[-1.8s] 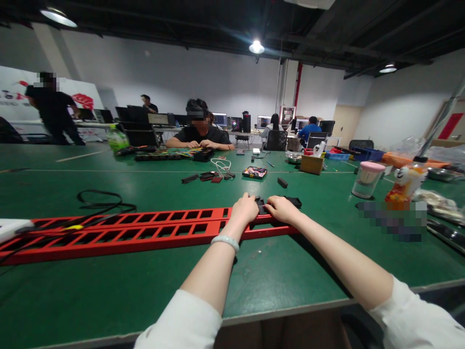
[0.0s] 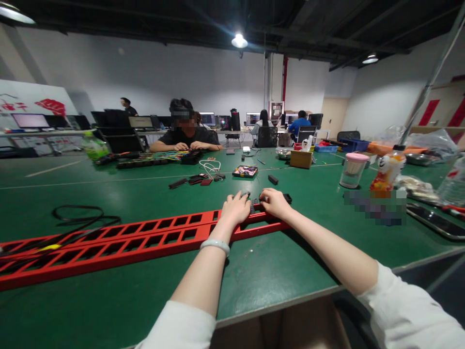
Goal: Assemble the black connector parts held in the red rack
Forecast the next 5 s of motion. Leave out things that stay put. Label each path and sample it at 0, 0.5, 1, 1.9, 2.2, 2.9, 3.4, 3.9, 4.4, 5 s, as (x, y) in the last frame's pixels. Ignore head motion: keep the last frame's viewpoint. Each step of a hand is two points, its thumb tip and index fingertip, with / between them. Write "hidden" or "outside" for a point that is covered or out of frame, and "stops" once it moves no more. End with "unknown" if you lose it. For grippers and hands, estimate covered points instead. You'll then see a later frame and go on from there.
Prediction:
left hand: (250, 201)/(248, 195) (253, 202)/(250, 196) (254, 203)/(250, 198) (253, 203)/(250, 200) (254, 203)/(251, 201) (255, 203)/(252, 200) (253, 202)/(259, 199) (250, 200)/(257, 196) (253, 203)/(258, 201) (254, 205)/(256, 204)
right hand: (264, 202)/(261, 201) (264, 202)/(261, 201) (259, 204)/(257, 201) (259, 211)/(252, 206) (259, 211)/(253, 208) (260, 211)/(255, 206) (259, 210)/(254, 209) (258, 212)/(253, 205) (257, 213)/(252, 212) (262, 197)/(262, 202)

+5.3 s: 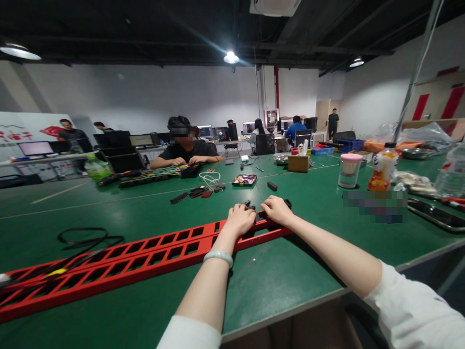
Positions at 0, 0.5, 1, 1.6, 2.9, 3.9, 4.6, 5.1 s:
black connector part: (259, 213) (261, 202) (262, 207) (259, 213) (253, 216) (254, 214) (259, 208) (260, 210)
left hand: (254, 212)/(255, 212) (258, 211)/(263, 202) (260, 212)/(267, 204) (253, 212)/(255, 204) (246, 208)/(247, 208) (248, 209)/(246, 213) (262, 211)/(266, 206) (258, 211)/(262, 201)
right hand: (262, 205)/(264, 210) (263, 208)/(259, 191) (265, 206)/(260, 198) (263, 216)/(261, 204) (260, 218)/(256, 211) (253, 223)/(258, 217) (261, 212)/(256, 202) (262, 206)/(259, 201)

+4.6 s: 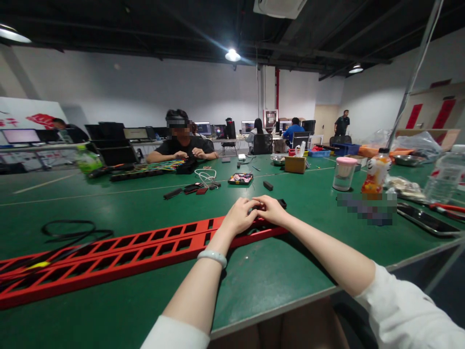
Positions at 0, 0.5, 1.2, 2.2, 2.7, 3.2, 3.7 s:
right hand: (256, 211)/(252, 201) (257, 206)/(254, 201) (260, 203)/(259, 200) (261, 218)/(256, 205) (262, 218)/(255, 205) (262, 218)/(254, 215) (255, 227)/(254, 213)

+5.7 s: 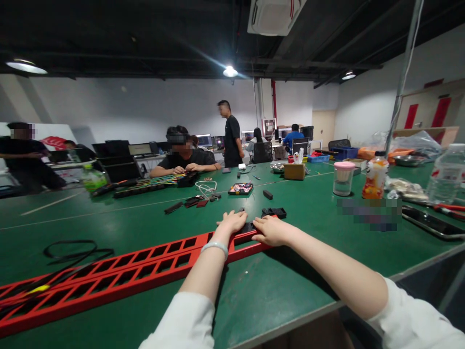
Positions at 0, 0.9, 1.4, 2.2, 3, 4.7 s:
black connector part: (247, 228) hidden hidden (258, 230) stops
right hand: (253, 237)/(252, 225) (262, 224)/(252, 211) (264, 220)/(259, 214) (263, 229)/(258, 218) (263, 229)/(257, 220) (260, 224)/(256, 220)

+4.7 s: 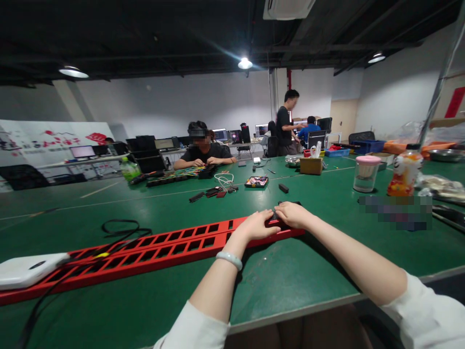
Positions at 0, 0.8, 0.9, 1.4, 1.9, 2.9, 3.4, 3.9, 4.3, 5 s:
black connector part: (275, 217) (276, 216) (275, 214) (275, 215) (275, 215) (276, 214) (277, 213) (271, 216) (262, 221) (260, 222)
left hand: (280, 231)/(279, 215) (279, 231)/(275, 213) (279, 231)/(275, 213) (278, 231)/(275, 214) (278, 231)/(275, 213) (279, 229)/(275, 212) (277, 226)/(273, 211) (264, 216)/(267, 210) (260, 220)/(260, 215) (258, 222)/(256, 214)
right hand: (276, 214)/(272, 210) (295, 213)/(287, 202) (293, 212)/(286, 202) (292, 210)/(292, 207) (293, 208)/(295, 205) (292, 199)/(295, 199) (281, 202)/(279, 200) (274, 223)/(267, 213) (266, 233)/(258, 221) (262, 236)/(263, 229)

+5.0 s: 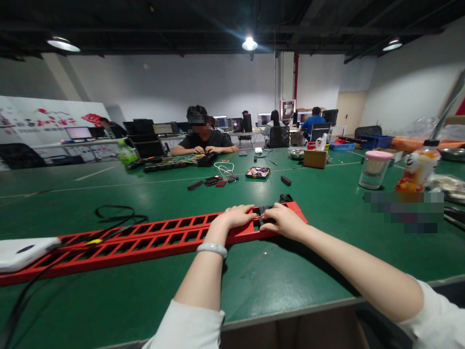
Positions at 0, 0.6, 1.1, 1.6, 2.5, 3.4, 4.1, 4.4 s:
right hand: (262, 230)/(264, 223) (263, 231)/(264, 223) (262, 229)/(261, 219) (262, 231)/(259, 218) (265, 226)/(259, 219) (263, 227)/(261, 210) (265, 219)/(264, 212) (264, 227)/(261, 214)

